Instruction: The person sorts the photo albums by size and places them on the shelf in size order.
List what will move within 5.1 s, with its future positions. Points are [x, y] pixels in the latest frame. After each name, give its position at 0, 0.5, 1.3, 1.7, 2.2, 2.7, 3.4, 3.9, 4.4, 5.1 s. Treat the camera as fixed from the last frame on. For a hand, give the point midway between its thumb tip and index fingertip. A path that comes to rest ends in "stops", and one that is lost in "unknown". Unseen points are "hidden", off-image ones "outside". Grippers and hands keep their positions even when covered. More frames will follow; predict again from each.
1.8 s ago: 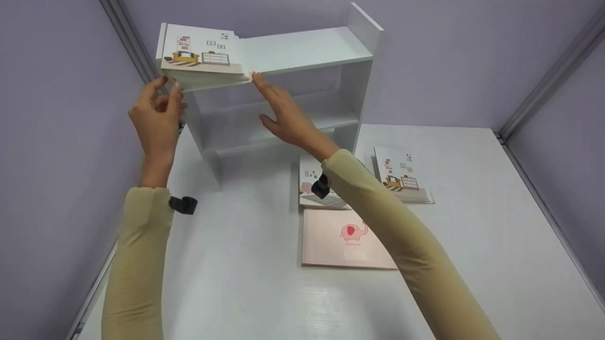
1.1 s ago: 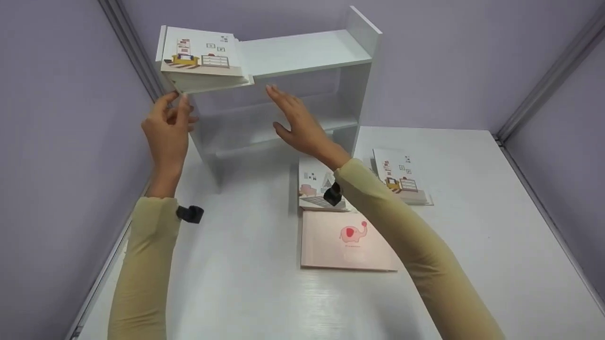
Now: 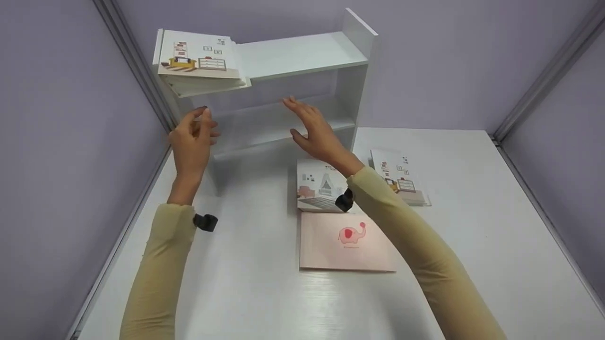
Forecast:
left hand: [213, 110] [225, 116] [241, 125] [249, 130] [259, 137] [266, 142] [273, 149] [280, 155] [285, 163] [290, 170]
right hand: [289, 115] [296, 120] [311, 129] [317, 132] [323, 137] [326, 143] [331, 149] [334, 153] [337, 160] [341, 168]

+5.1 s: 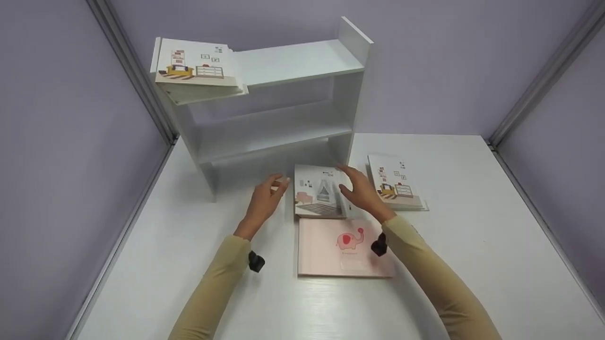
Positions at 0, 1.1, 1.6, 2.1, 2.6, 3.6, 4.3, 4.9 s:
left hand: [288, 176] [296, 187] [298, 191] [300, 193] [304, 195] stops
right hand: [338, 174] [340, 186] [342, 192] stops

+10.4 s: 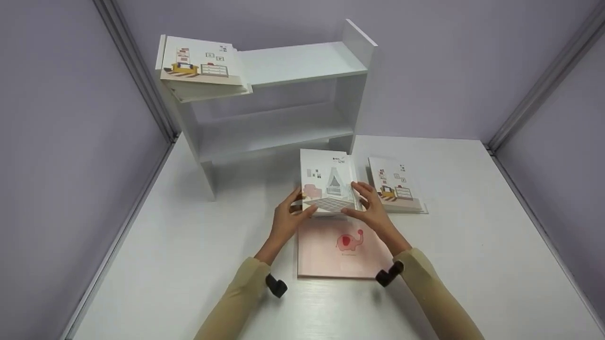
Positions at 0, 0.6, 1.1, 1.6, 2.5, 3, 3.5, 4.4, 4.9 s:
white photo album with canopy crib illustration: [328, 181] [328, 180] [328, 178] [328, 178] [326, 171] [324, 167] [322, 165] [319, 161] [316, 157]
left hand: [309, 195] [309, 194] [308, 194] [310, 195] [308, 189] [305, 187] [303, 186] [300, 184] [298, 181]

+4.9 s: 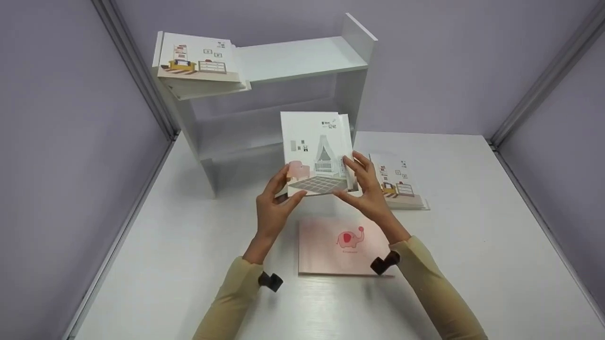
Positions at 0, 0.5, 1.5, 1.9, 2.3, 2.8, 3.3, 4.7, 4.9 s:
white photo album with canopy crib illustration: [316, 154] [312, 149] [306, 138] [303, 133] [300, 127] [295, 120] [290, 115] [287, 97] [285, 95]
left hand: [298, 178] [294, 176] [287, 169] [285, 165] [281, 159] [277, 152] [272, 146] [265, 124] [263, 119]
right hand: [340, 174] [337, 170] [333, 161] [332, 157] [328, 151] [326, 143] [323, 138] [321, 117] [321, 113]

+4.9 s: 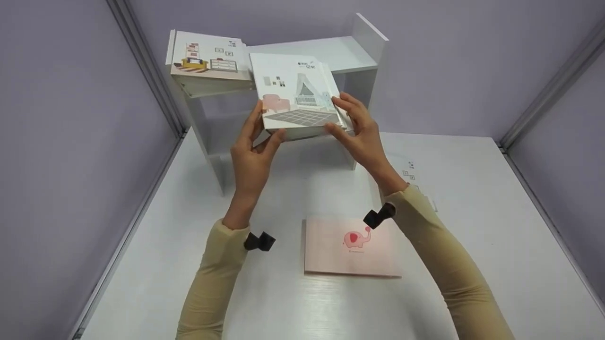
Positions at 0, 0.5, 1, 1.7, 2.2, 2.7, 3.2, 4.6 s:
white photo album with canopy crib illustration: [296, 94] [295, 89] [294, 85] [291, 79] [289, 75] [286, 72] [285, 69] [281, 62]
left hand: [273, 117] [274, 112] [273, 106] [270, 97] [268, 91] [266, 87] [264, 83] [260, 72]

